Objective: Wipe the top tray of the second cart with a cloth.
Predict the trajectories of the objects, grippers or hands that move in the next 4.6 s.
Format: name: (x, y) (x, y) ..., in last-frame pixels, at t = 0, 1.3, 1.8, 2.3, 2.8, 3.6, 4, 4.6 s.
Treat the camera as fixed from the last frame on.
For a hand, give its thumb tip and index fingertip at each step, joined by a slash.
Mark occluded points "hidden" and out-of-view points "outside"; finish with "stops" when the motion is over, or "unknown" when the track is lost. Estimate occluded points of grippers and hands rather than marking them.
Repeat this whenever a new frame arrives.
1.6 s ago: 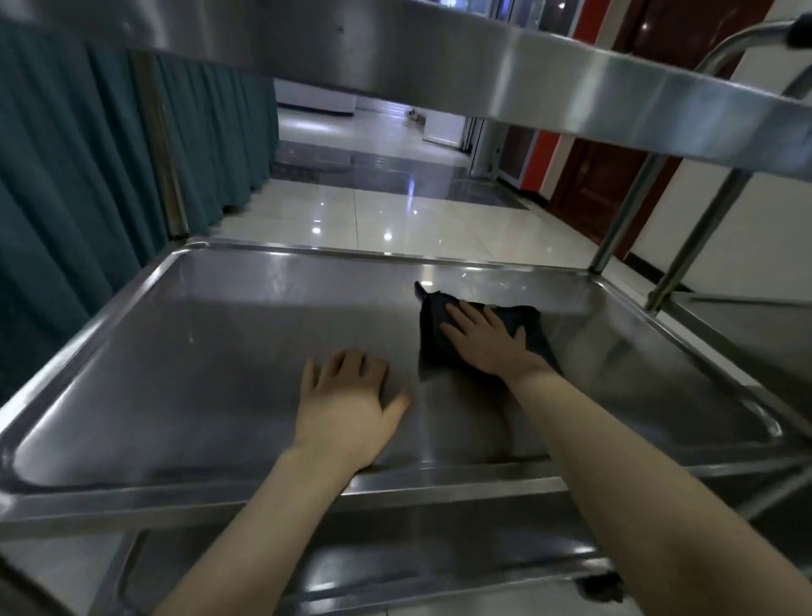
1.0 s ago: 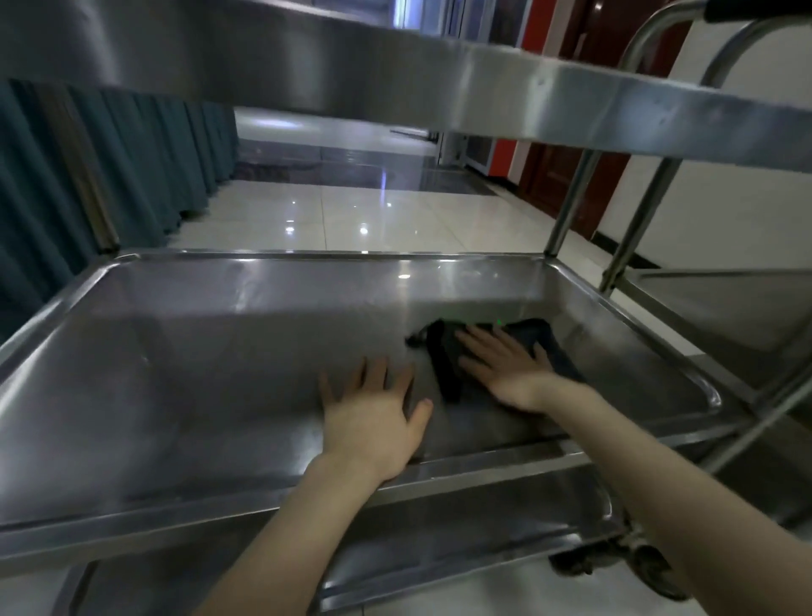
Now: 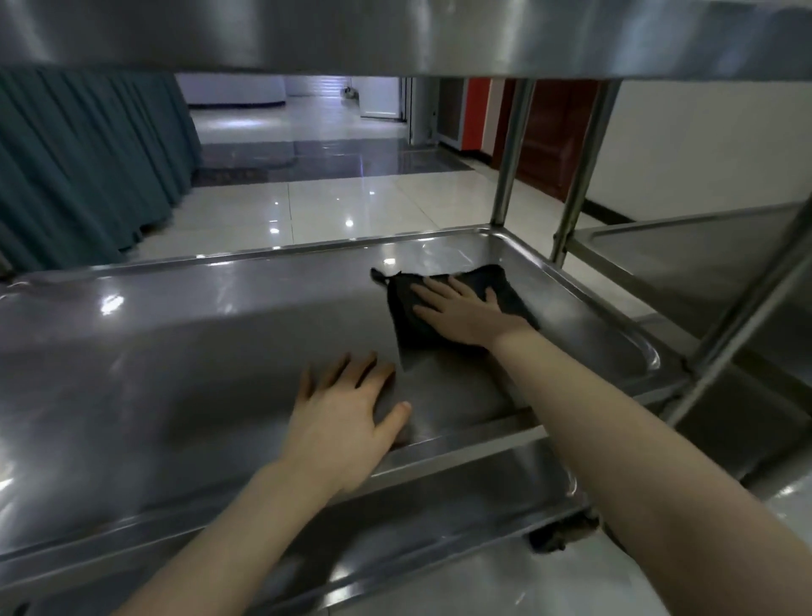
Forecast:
dark gray folded cloth: (457, 309) (482, 290) (538, 288) (585, 323) (557, 351) (524, 397) (234, 457) (132, 443)
left hand: (405, 400)/(393, 363) (407, 402)/(392, 362) (397, 394)/(385, 368) (387, 393)/(372, 362) (341, 406)/(345, 369) (21, 521)/(59, 465) outside/(4, 462) outside
right hand: (417, 310)/(413, 286) (439, 288)/(444, 268) (498, 286)/(505, 267) (536, 326)/(537, 299) (509, 359)/(513, 321) (480, 404)/(483, 361) (153, 491)/(176, 420) (35, 485)/(64, 421)

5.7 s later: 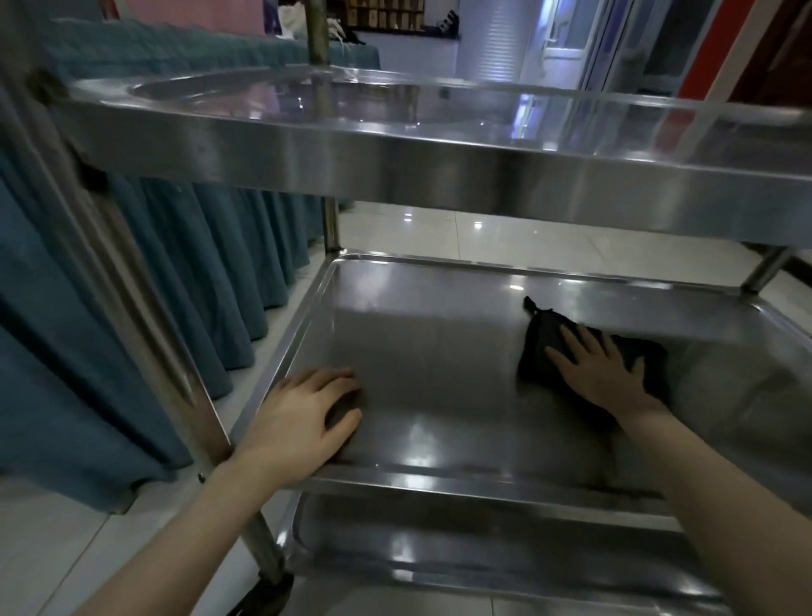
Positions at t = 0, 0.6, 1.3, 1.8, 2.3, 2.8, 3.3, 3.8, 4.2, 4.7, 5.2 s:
dark gray folded cloth: (591, 362) (512, 361) (413, 394) (389, 433) (537, 492) (496, 558) (450, 582) (432, 471) (396, 530) (363, 556) (336, 500)
left hand: (360, 409)/(361, 382) (330, 385)/(311, 353) (318, 364)/(307, 327) (334, 374)/(335, 346) (399, 545)/(399, 500) outside/(344, 588) (346, 589)/(341, 567) (327, 585)/(322, 563) (312, 586)/(318, 566) (295, 590)/(301, 567) (295, 595)/(293, 575)
right hand: (547, 352)/(563, 328) (470, 360)/(476, 327) (381, 413)/(368, 370) (339, 453)/(331, 407) (495, 517)/(479, 463) (505, 586)/(463, 566) (425, 599)/(415, 562) (404, 471)/(408, 442) (379, 540)/(365, 504) (345, 581)/(329, 544) (307, 520)/(300, 483)

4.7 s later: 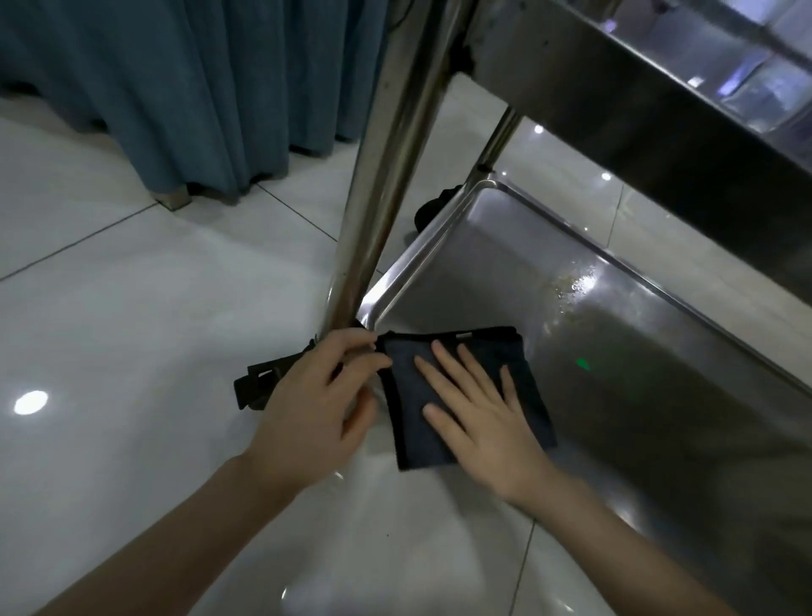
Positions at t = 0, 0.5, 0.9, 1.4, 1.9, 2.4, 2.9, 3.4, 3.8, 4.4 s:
dark gray folded cloth: (463, 396) (439, 316) (509, 303) (588, 452) (642, 506) (677, 528) (683, 439) (741, 549) (790, 597) (805, 537)
left hand: (368, 382)/(382, 362) (365, 388)/(370, 364) (411, 402)/(415, 376) (515, 411)/(512, 376) (606, 404)/(603, 376) (637, 438)/(631, 424) (625, 468)/(619, 418) (684, 529)/(665, 481) (709, 570)/(675, 514) (734, 586)/(684, 525)
right hand: (428, 411)/(419, 358) (395, 317)/(401, 272) (488, 314)/(489, 267) (560, 438)/(567, 395) (604, 495)/(608, 447) (637, 516)/(653, 471) (648, 426)/(659, 391) (707, 539)/(706, 485) (751, 597)/(745, 532) (767, 522)/(772, 481)

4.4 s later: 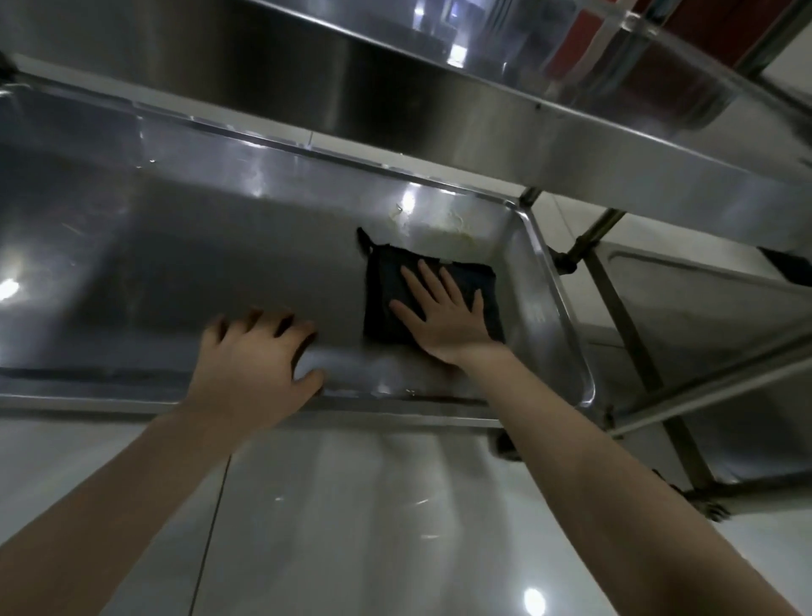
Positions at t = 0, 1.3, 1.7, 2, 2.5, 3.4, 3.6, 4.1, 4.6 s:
dark gray folded cloth: (431, 298) (519, 286) (535, 353) (386, 279) (525, 318) (355, 334) (374, 336) (420, 409) (520, 412)
left hand: (321, 370)/(304, 344) (346, 368)/(334, 336) (345, 369)/(337, 333) (285, 338)/(261, 292) (293, 345)/(277, 308) (249, 323)/(257, 296) (245, 332)/(247, 294) (225, 382)/(229, 333) (133, 387)/(150, 338)
right hand: (392, 302)/(403, 267) (483, 279)/(496, 257) (499, 343)/(503, 315) (340, 275)/(354, 245) (482, 301)/(500, 280) (301, 341)/(320, 299) (330, 344)/(343, 297) (384, 420)/(393, 367) (499, 427)/(499, 382)

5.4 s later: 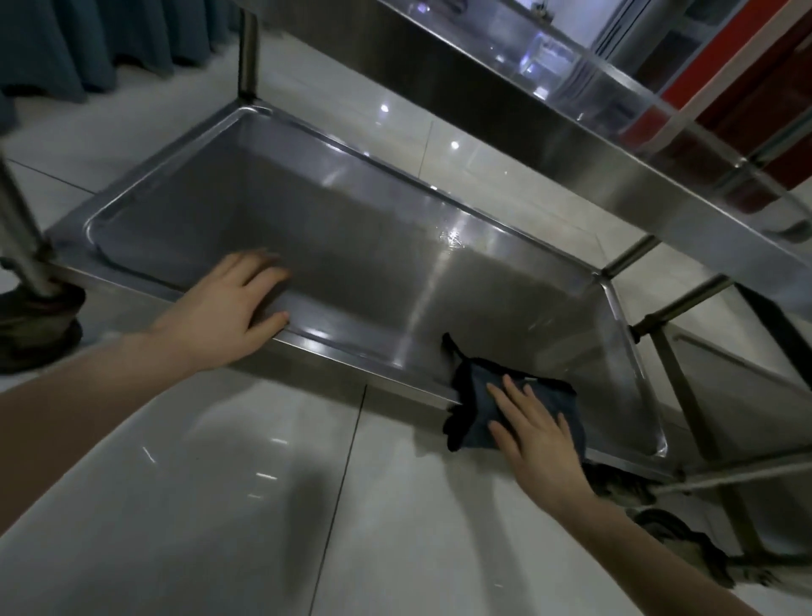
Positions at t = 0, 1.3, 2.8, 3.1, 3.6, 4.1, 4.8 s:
dark gray folded cloth: (518, 409) (377, 300) (213, 283) (244, 295) (444, 375) (363, 341) (316, 267)
left hand: (285, 313)/(275, 283) (166, 250)/(162, 216) (121, 225)/(107, 180) (123, 230)/(121, 188) (187, 290)/(195, 250) (225, 301)/(222, 267) outside
right hand: (492, 424)/(490, 384) (350, 297)/(357, 261) (187, 307)/(164, 262) (203, 316)/(189, 269) (417, 403)/(410, 356) (332, 371)/(320, 325) (376, 290)/(309, 232)

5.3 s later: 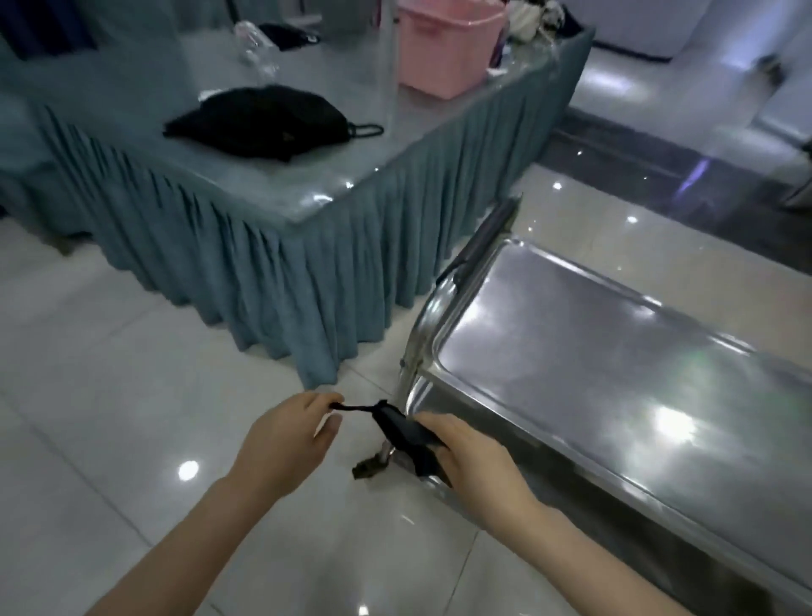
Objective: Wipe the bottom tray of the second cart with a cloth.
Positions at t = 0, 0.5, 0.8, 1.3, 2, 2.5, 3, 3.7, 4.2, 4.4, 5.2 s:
dark gray folded cloth: (414, 441) (514, 233) (567, 174) (589, 148) (688, 187) (697, 216) (751, 257) (742, 245) (661, 318) (622, 360) (577, 419)
left hand: (335, 415)/(337, 402) (381, 207)/(381, 211) (449, 126)/(447, 132) (543, 123)/(546, 130) (682, 159)/(687, 169) (722, 175)/(728, 185) (802, 230)/(806, 242) (807, 298)/(803, 306) (727, 354)/(721, 364) (674, 399)/(668, 408) (634, 451)/(632, 462)
right hand: (433, 448)/(406, 418) (513, 202)/(504, 174) (573, 146)/(565, 127) (608, 119)/(607, 122) (718, 161)/(721, 181) (726, 211)/(741, 213) (774, 256)/(790, 264) (759, 252)/(764, 265) (659, 316)/(664, 327) (624, 359)/(620, 366) (587, 421)/(583, 437)

